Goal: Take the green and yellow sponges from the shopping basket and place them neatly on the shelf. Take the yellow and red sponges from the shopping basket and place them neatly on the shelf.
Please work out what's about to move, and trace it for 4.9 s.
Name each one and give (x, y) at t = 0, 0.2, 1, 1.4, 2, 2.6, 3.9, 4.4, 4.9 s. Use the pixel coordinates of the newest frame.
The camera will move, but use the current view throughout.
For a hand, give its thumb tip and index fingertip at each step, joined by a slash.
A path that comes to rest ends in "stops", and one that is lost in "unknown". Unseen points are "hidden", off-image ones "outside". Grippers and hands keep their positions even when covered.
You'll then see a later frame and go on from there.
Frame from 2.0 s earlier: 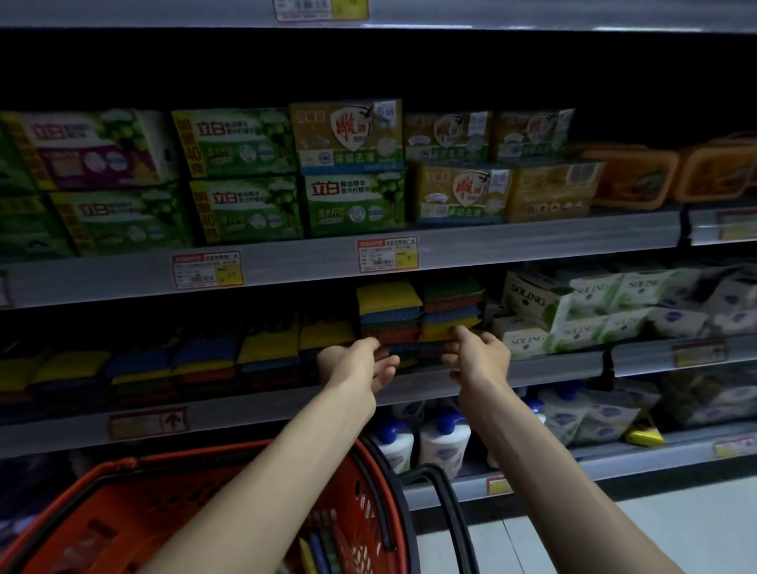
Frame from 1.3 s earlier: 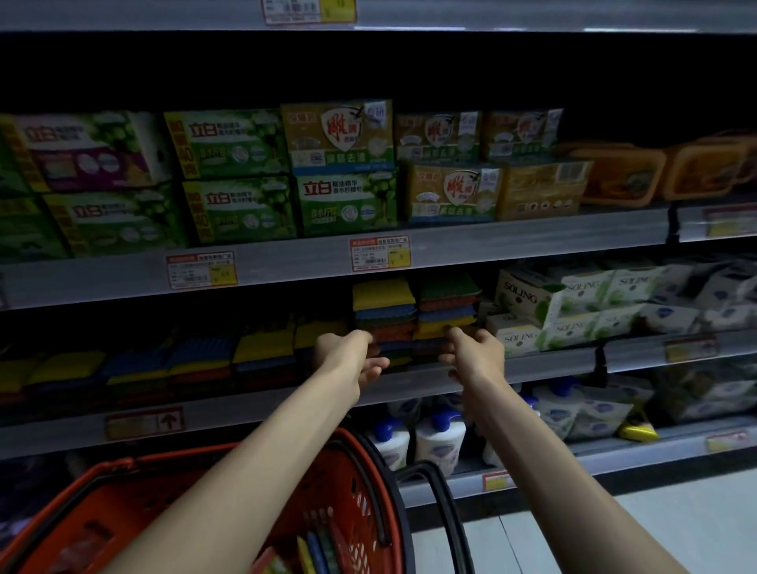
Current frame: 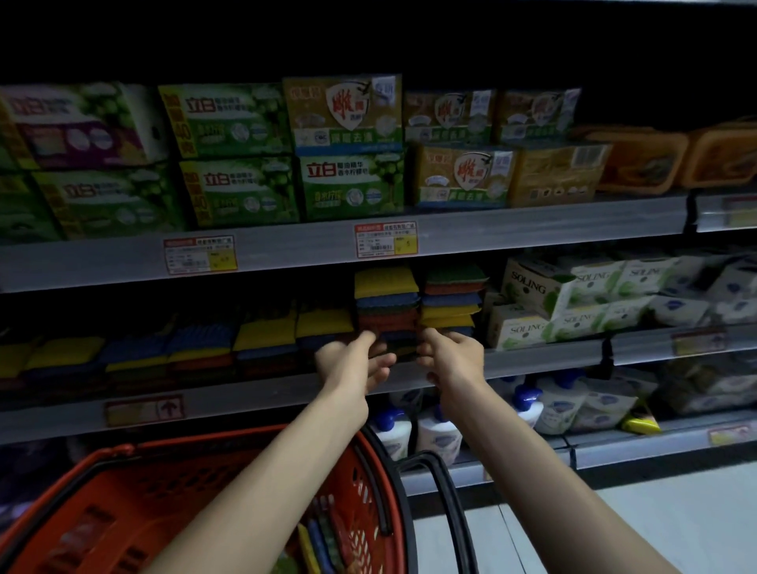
yellow-faced multicolor sponge pack: (321, 546) (321, 546) (321, 546) (321, 546) (321, 546) (311, 548) (186, 517) (160, 513) (121, 554)
left hand: (370, 334)/(371, 345) (377, 353)/(378, 361) (379, 362)/(381, 369) (371, 384)/(372, 380) (155, 538)/(165, 487) outside/(120, 545) (114, 500)/(162, 505) (103, 489)/(125, 498) (93, 523)/(83, 530)
right hand: (422, 334)/(424, 342) (443, 341)/(456, 346) (461, 349)/(465, 346) (428, 362)/(440, 355) (256, 524)/(276, 473) (272, 563)/(296, 549) outside/(197, 506) outside/(175, 493) outside/(258, 570)

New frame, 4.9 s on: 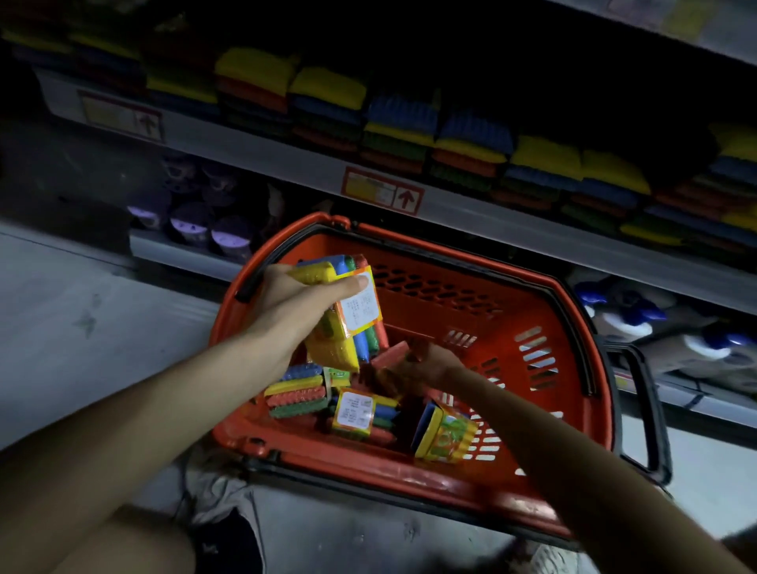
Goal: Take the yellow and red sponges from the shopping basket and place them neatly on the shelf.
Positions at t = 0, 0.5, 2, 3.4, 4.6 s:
yellow-faced multicolor sponge pack: (343, 311) (336, 305) (478, 269) (635, 144) (686, 139)
red-faced multicolor sponge pack: (394, 366) (389, 370) (543, 319) (645, 334) (635, 309)
left hand: (361, 279)/(329, 280) (363, 272)/(329, 266) (510, 217)/(484, 216) (633, 151)/(631, 149) (603, 178)/(608, 162)
right hand: (396, 367)/(405, 366) (388, 393)/(411, 351) (600, 251)/(590, 263) (744, 258)/outside (722, 220)/outside

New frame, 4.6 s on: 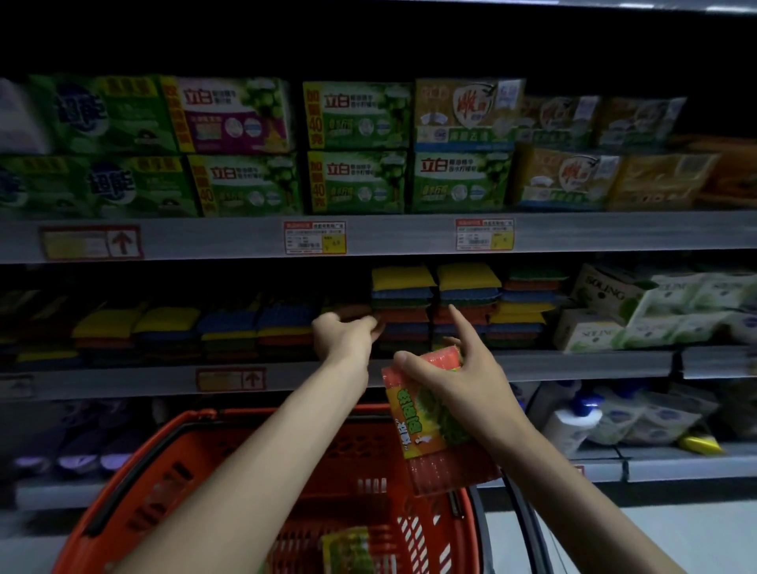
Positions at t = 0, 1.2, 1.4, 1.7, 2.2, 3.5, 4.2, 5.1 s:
red-faced multicolor sponge pack: (435, 420) (390, 415) (385, 409) (348, 376) (324, 351) (282, 391) (323, 318) (339, 296)
left hand: (374, 326)/(368, 316) (354, 416)/(357, 397) (366, 444)/(347, 386) (322, 396)/(316, 385) (296, 371)/(305, 373) (258, 389)/(275, 370) (294, 334)/(293, 337) (304, 319)/(308, 312)
right hand: (399, 354)/(453, 293) (377, 344)/(391, 343) (376, 340)/(389, 338) (367, 359)/(388, 350) (332, 375)/(351, 358) (307, 370)/(305, 353) (331, 325)/(344, 332) (344, 326)/(374, 309)

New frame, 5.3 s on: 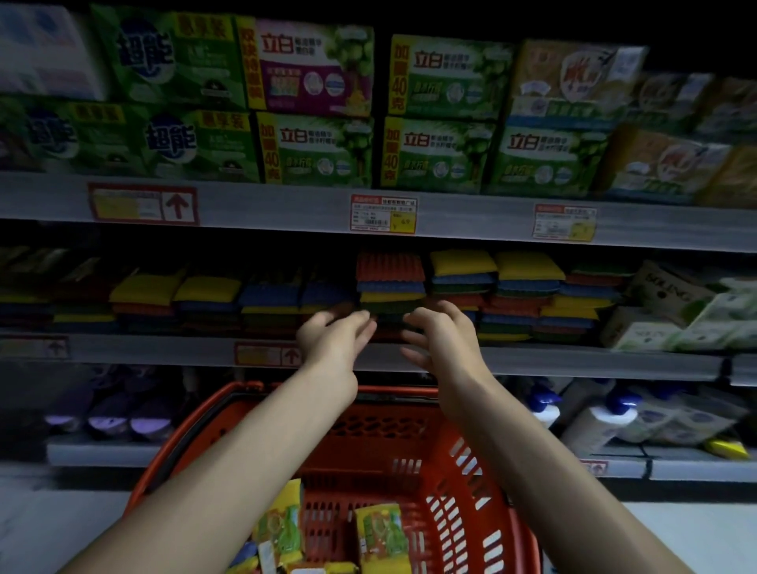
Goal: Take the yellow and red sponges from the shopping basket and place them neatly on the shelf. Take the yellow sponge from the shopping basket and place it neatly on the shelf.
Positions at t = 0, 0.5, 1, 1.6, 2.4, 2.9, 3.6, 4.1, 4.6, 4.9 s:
yellow sponge pack with green-orange label: (382, 538) (382, 538) (382, 538) (382, 538) (382, 538) (382, 545) (380, 520) (403, 492) (436, 444) (423, 445)
yellow sponge pack with green-orange label: (280, 521) (280, 521) (280, 521) (280, 521) (280, 521) (282, 520) (310, 511) (318, 461) (313, 440) (312, 431)
left hand: (369, 318)/(355, 311) (377, 314)/(375, 321) (367, 311)/(350, 314) (380, 314)/(372, 319) (291, 518)/(288, 480) (300, 531)/(271, 481) (329, 526)/(281, 460) (332, 492)/(302, 405) (281, 477)/(322, 381) (277, 431)/(350, 387)
right hand: (409, 318)/(428, 300) (456, 310)/(458, 312) (452, 313)/(456, 319) (440, 322)/(437, 326) (365, 526)/(377, 506) (361, 560)/(380, 551) (348, 543)/(390, 474) (367, 488)/(404, 440) (403, 418)/(410, 374) (385, 408)/(380, 370)

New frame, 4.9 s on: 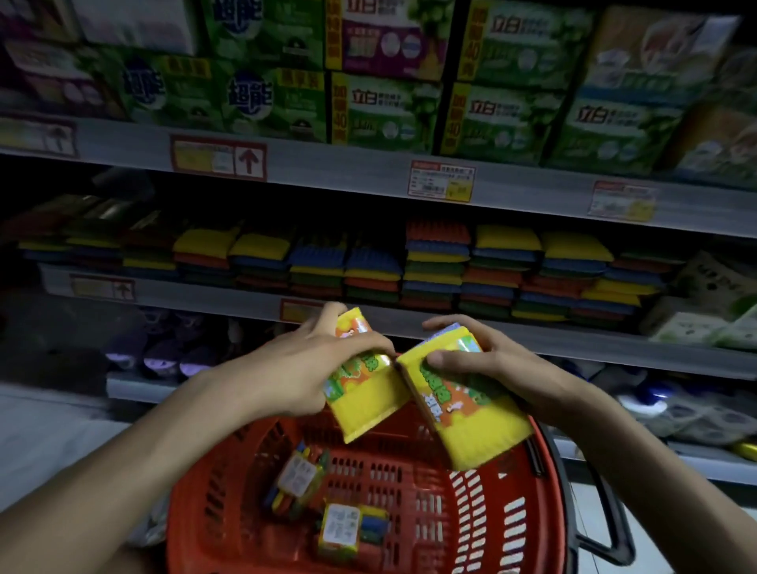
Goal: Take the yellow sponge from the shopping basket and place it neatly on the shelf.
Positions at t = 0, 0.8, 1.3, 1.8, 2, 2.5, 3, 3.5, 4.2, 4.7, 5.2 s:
yellow sponge pack with green-orange label: (465, 398) (487, 414) (469, 371) (472, 347) (457, 372) (450, 382) (437, 388) (437, 396) (385, 336) (368, 311) (357, 258)
yellow sponge pack with green-orange label: (361, 376) (372, 363) (344, 357) (342, 436) (349, 474) (359, 491) (357, 502) (348, 507) (325, 465) (331, 449) (272, 396)
left hand: (325, 377)/(396, 343) (356, 346)/(377, 295) (377, 320)/(357, 300) (394, 407)/(387, 378) (420, 457)/(391, 377) (447, 432)/(423, 425) (434, 439)/(420, 437) (431, 441)/(419, 436) (393, 380)/(376, 400) (388, 387)/(375, 377) (335, 341)/(327, 279)
right hand: (432, 362)/(425, 330) (461, 369)/(419, 333) (449, 327)/(435, 315) (473, 304)/(473, 289) (447, 320)/(443, 317) (435, 333)/(447, 315) (421, 347)/(432, 326) (421, 346)/(432, 325) (417, 345)/(419, 335) (403, 337)/(398, 336) (375, 282)/(386, 278)

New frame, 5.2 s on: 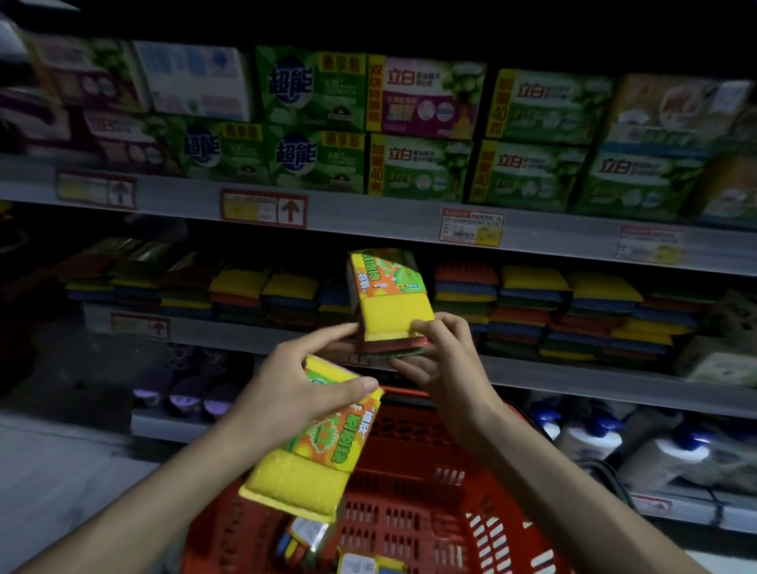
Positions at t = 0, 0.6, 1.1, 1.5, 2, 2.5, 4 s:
yellow sponge pack with green-orange label: (389, 299) (398, 285) (400, 273) stops
yellow sponge pack with green-orange label: (315, 440) (356, 391) (372, 370) (371, 377) (377, 388) (381, 386) (373, 371)
left hand: (375, 384)/(365, 321) (398, 334)/(365, 280) (408, 316)/(363, 278) (410, 324)/(365, 281) (416, 335)/(372, 294) (418, 334)/(375, 292) (366, 300)/(370, 322)
right hand: (408, 323)/(418, 318) (403, 315)/(431, 284) (417, 298)/(423, 287) (463, 317)/(465, 318) (464, 315)/(465, 324) (471, 319)/(469, 324) (377, 361)/(374, 364)

